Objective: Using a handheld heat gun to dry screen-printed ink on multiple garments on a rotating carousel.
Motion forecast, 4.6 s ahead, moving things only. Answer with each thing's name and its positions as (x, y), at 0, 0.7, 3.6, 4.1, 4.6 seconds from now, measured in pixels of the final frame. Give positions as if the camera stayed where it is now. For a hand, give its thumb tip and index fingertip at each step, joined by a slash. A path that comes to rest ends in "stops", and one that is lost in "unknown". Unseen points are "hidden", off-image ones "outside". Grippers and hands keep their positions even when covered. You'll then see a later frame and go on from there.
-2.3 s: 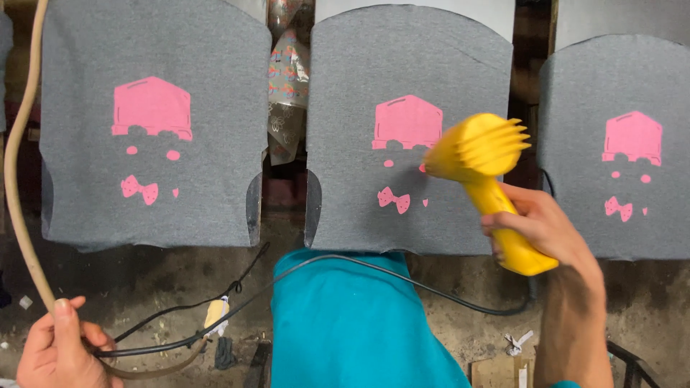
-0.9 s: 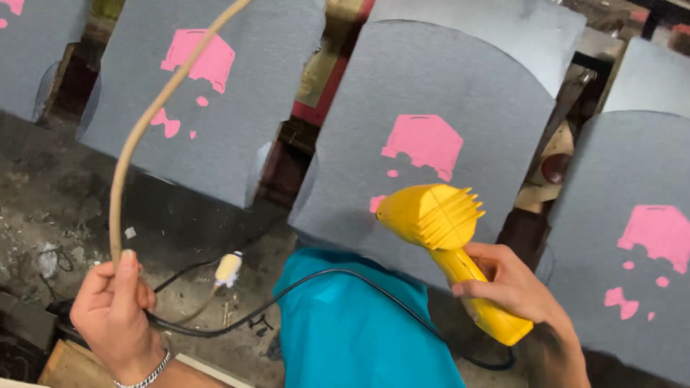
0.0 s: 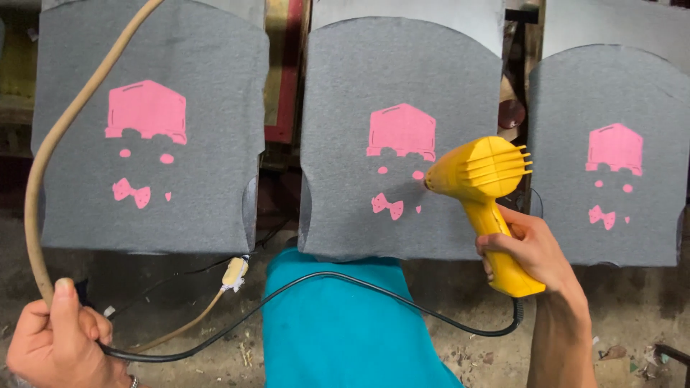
yellow heat gun: (485, 199) (436, 147) (480, 137) (474, 237) (359, 220)
beige extension cord: (58, 131) (24, 131) (93, 129) (87, 146) outside
left hand: (63, 281)/(83, 322) (46, 285)/(68, 326) (56, 306)/(77, 321) (47, 306)/(63, 318) outside
right hand: (481, 241)/(475, 234) (431, 187)/(426, 180) (476, 179)/(475, 181) (476, 281)/(476, 275) (358, 268)/(357, 254)

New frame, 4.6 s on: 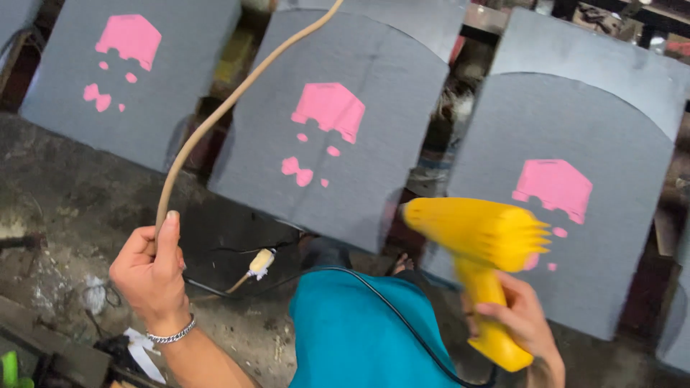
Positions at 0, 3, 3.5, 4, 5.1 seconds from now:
yellow heat gun: (483, 259) (364, 129) (390, 113) (353, 170) (324, 200)
beige extension cord: (229, 103) hidden (141, 31) hidden (152, 51)
right hand: (473, 305)/(469, 291) (349, 166)/(350, 162) (373, 149)/(379, 151) (343, 204)/(346, 198) (310, 236)/(314, 221)

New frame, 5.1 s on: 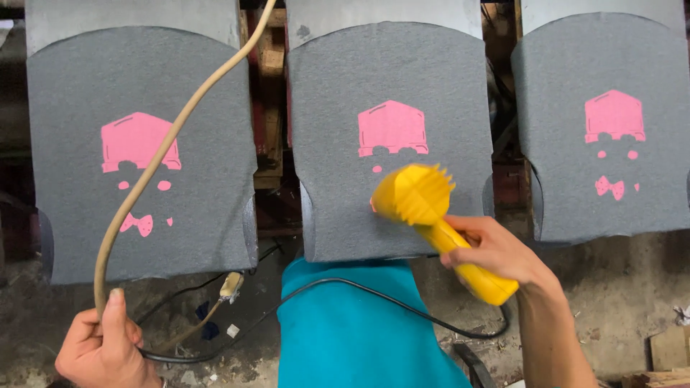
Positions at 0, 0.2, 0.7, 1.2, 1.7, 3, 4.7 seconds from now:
yellow heat gun: (433, 221) (451, 213) (431, 175) (296, 196) (207, 241) (135, 114) (221, 171)
beige extension cord: (167, 145) (161, 150) (163, 172) (115, 158) outside (8, 135) hidden
left hand: (115, 292)/(126, 323) (115, 301)/(126, 335) (111, 336)/(130, 365) (3, 385)/outside outside outside unknown
right hand: (446, 262)/(428, 244) (457, 250)/(443, 237) (441, 221)/(425, 209) (316, 242)/(312, 232) (209, 276)/(213, 264) (139, 160)/(147, 151) (212, 210)/(222, 207)

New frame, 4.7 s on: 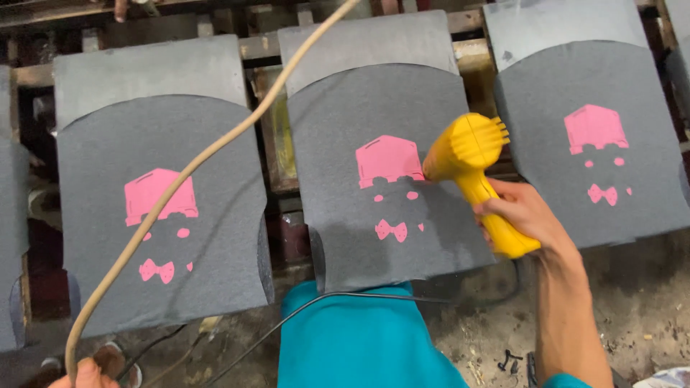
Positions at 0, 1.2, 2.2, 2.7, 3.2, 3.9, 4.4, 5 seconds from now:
yellow heat gun: (474, 172) (418, 123) (226, 278) (487, 271) (622, 224) (593, 169) (578, 144) (587, 130)
beige extension cord: hidden hidden (114, 219) (220, 193) (332, 169) (323, 178) (335, 176) (322, 172)
right hand: (470, 208)/(471, 206) (427, 159)/(423, 157) (238, 308)/(228, 291) (490, 314)/(479, 300) (634, 265)/(605, 245) (600, 203)/(591, 198) (587, 181)/(579, 179) (594, 162)/(587, 163)

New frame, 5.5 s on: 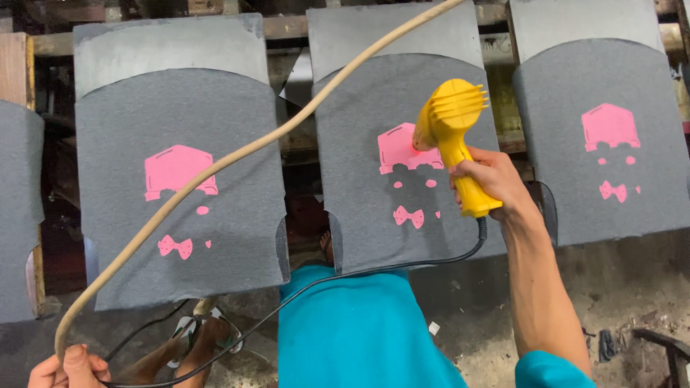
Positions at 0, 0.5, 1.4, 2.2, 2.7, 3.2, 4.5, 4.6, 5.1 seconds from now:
yellow heat gun: (453, 138) (472, 160) (473, 115) (499, 190) (489, 221) (226, 226) (5, 186) outside outside
beige extension cord: (232, 158) (217, 149) (222, 164) (233, 167) (228, 171) (146, 181) outside outside outside
left hand: (75, 337)/(77, 351) (89, 319)/(83, 333) (96, 342)/(97, 360) (124, 321)/(128, 336) (113, 335)/(109, 342) outside outside outside outside
right hand: (452, 176)/(453, 178) (475, 195)/(470, 191) (477, 149)/(479, 150) (511, 224)/(495, 214) (504, 259)/(494, 253) (236, 266)/(239, 256) (4, 226)/(18, 220) outside/(11, 225) outside

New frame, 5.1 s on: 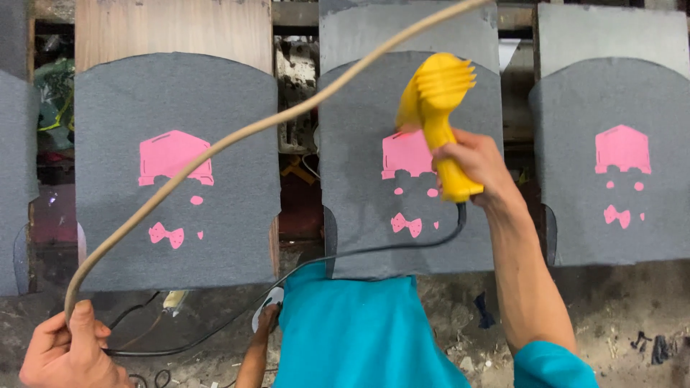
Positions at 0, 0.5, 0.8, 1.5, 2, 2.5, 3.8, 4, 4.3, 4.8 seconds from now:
yellow heat gun: (438, 116) (469, 136) (473, 150) (493, 168) (504, 184) (498, 140) (460, 203) (461, 209) (495, 214) (463, 248)
beige extension cord: (248, 131) (252, 127) (249, 128) (252, 127) (245, 122) (245, 131) (252, 146) (241, 150) (234, 145) (242, 149)
left hand: (84, 295)/(83, 312) (86, 284)/(95, 294) (102, 277)/(107, 291) (111, 268)/(113, 281) (113, 260)/(115, 276) (103, 275)/(103, 291) (132, 280)/(129, 294) (130, 280)/(129, 299) (124, 279)/(130, 297) (133, 275)/(131, 292)
right hand: (436, 159)/(432, 157) (464, 177)/(458, 172) (467, 190)/(459, 181) (486, 203)/(487, 200) (503, 219)/(496, 208) (492, 185)/(489, 181) (463, 243)/(452, 231) (468, 249)/(456, 233) (497, 252)/(487, 241) (470, 288)/(456, 275)

